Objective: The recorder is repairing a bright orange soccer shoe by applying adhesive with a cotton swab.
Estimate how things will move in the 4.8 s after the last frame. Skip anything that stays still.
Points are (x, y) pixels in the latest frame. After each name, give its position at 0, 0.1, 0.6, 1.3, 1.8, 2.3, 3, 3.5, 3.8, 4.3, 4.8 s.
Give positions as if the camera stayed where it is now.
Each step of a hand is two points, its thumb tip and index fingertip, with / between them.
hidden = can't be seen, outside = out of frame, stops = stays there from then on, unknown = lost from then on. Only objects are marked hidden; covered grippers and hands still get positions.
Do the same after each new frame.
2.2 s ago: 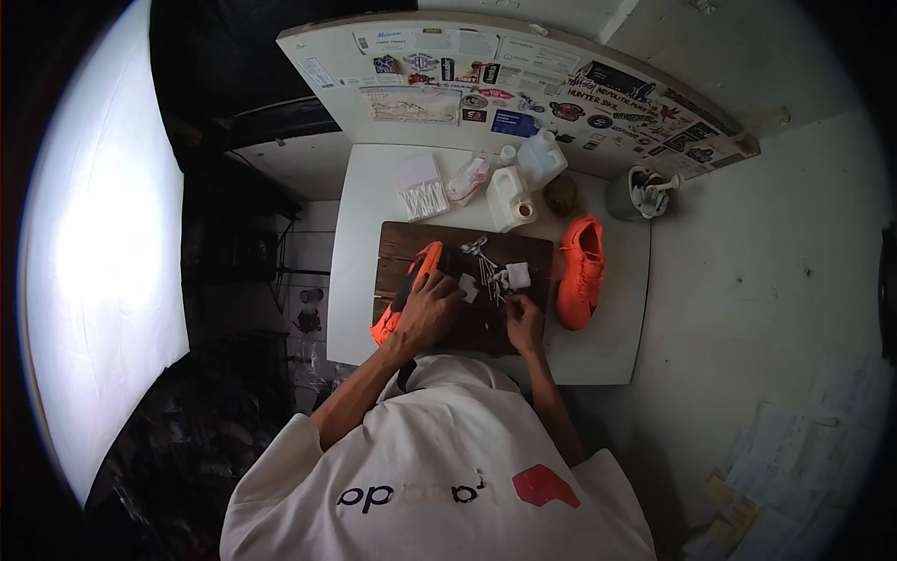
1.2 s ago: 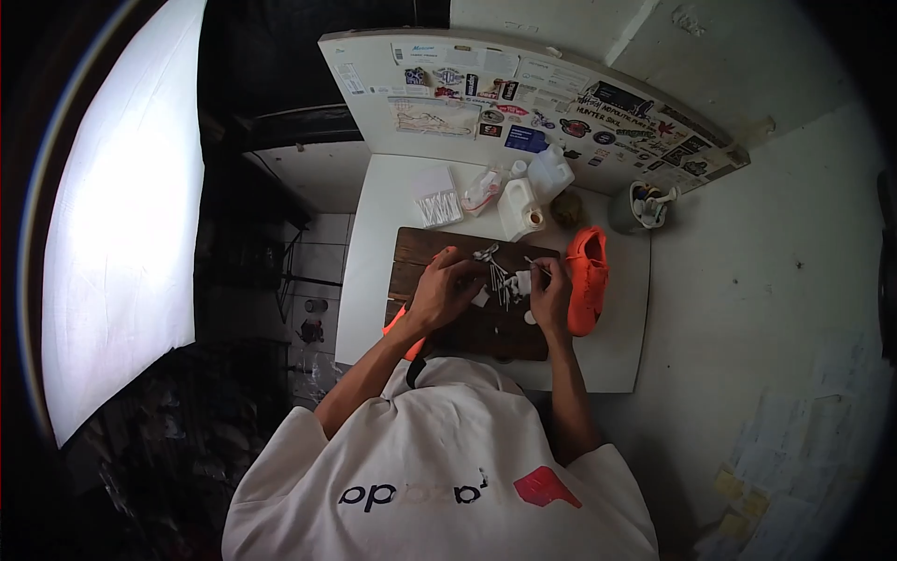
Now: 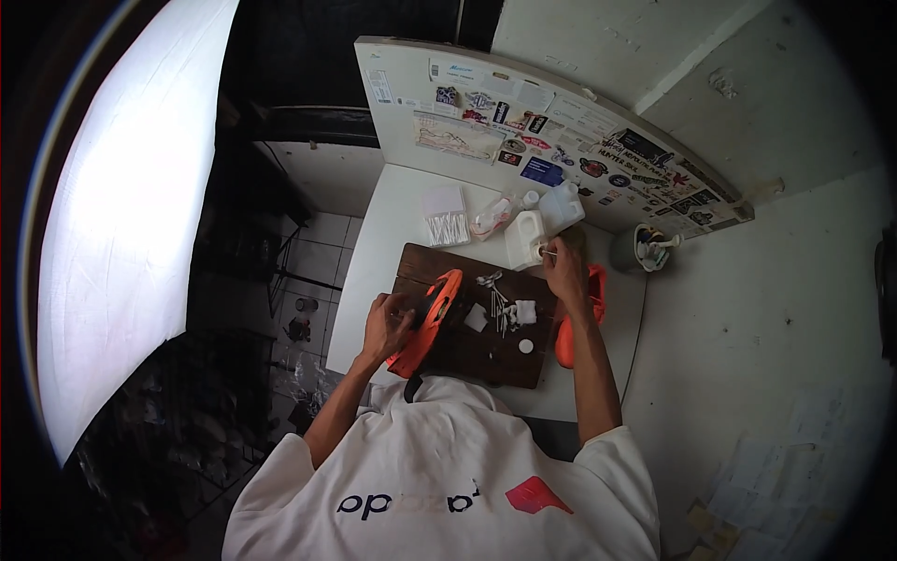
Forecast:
orange soccer shoe with black logo: (425, 321) (425, 321) (426, 320) (425, 320) (430, 310) (444, 330) (444, 336) stops
white cotton swab: (549, 254) (551, 254) (550, 250) (553, 253) (557, 265) (556, 323) (559, 319) (541, 332) (547, 331) (558, 316) (551, 324)
left hand: (411, 314)/(404, 298) (411, 314)/(404, 298) (408, 316)/(402, 300) (422, 309)/(414, 311) (439, 285)/(432, 281) (465, 302)/(454, 294) (463, 310)/(458, 304) (466, 311)/(458, 306) (466, 312)/(459, 306) (468, 315)/(457, 310) (467, 314)/(464, 302)
right hand: (543, 254)/(549, 248) (544, 254)/(550, 247) (544, 253)/(549, 252) (549, 254)/(556, 251) (551, 268)/(555, 264) (545, 325)/(547, 317) (550, 319)/(552, 313) (537, 331)/(539, 322) (541, 328)/(543, 321) (547, 319)/(549, 312) (543, 320)/(546, 316)

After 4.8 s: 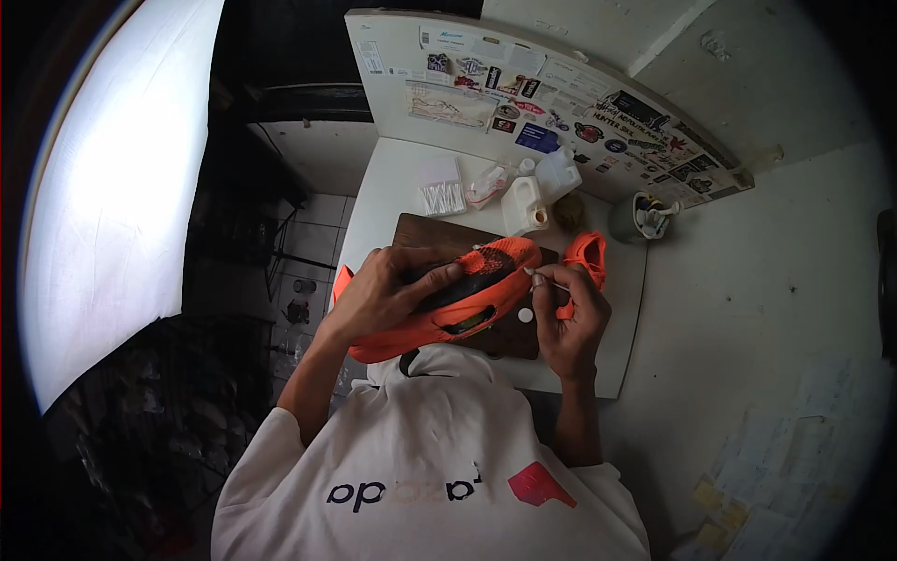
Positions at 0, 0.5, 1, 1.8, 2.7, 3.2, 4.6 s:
white cotton swab: (548, 280) (544, 286) (542, 290) (543, 289) (552, 283) (537, 302) (549, 302)
right hand: (539, 276)/(542, 272) (531, 283)/(537, 273) (529, 288)/(532, 278) (529, 291)/(533, 281) (539, 282)/(543, 276) (523, 300)/(529, 293) (534, 299)/(538, 291)

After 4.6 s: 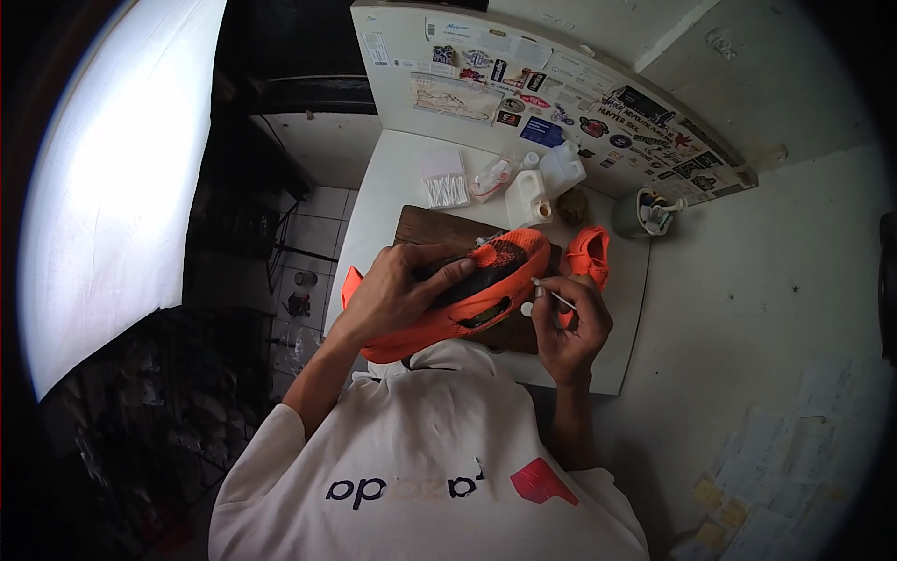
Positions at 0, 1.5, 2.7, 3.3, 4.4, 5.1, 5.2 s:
orange soccer shoe with black logo: (447, 296) (448, 297) (451, 300) (455, 305) (464, 308) stops
white cotton swab: (554, 295) (546, 300) (545, 304) (539, 307) (548, 311) stops
left hand: (473, 265)/(464, 259) (473, 267)/(467, 258) (477, 272)/(467, 266) (479, 280)/(468, 274) (484, 288)/(474, 278) stops
right hand: (539, 292)/(543, 283) (531, 298)/(534, 292) (529, 296)/(537, 291) (527, 297)/(533, 301) (529, 303)/(541, 310) stops

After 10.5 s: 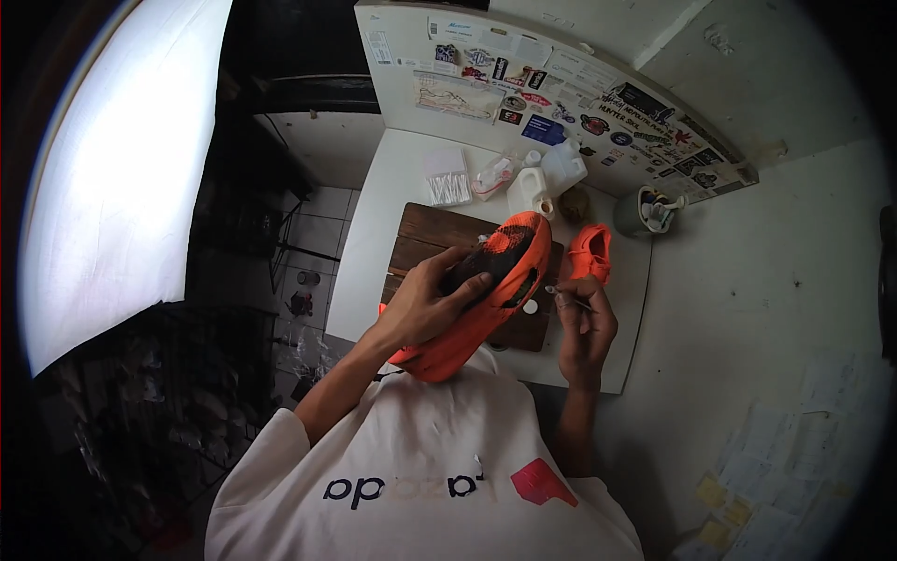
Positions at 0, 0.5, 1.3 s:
white cotton swab: (569, 299) (541, 308) (531, 315)
left hand: (487, 277)/(477, 256) (489, 300)/(484, 264) (490, 300)/(485, 265)
right hand: (562, 295)/(559, 298) (530, 311)/(535, 303) (525, 317)/(532, 309)

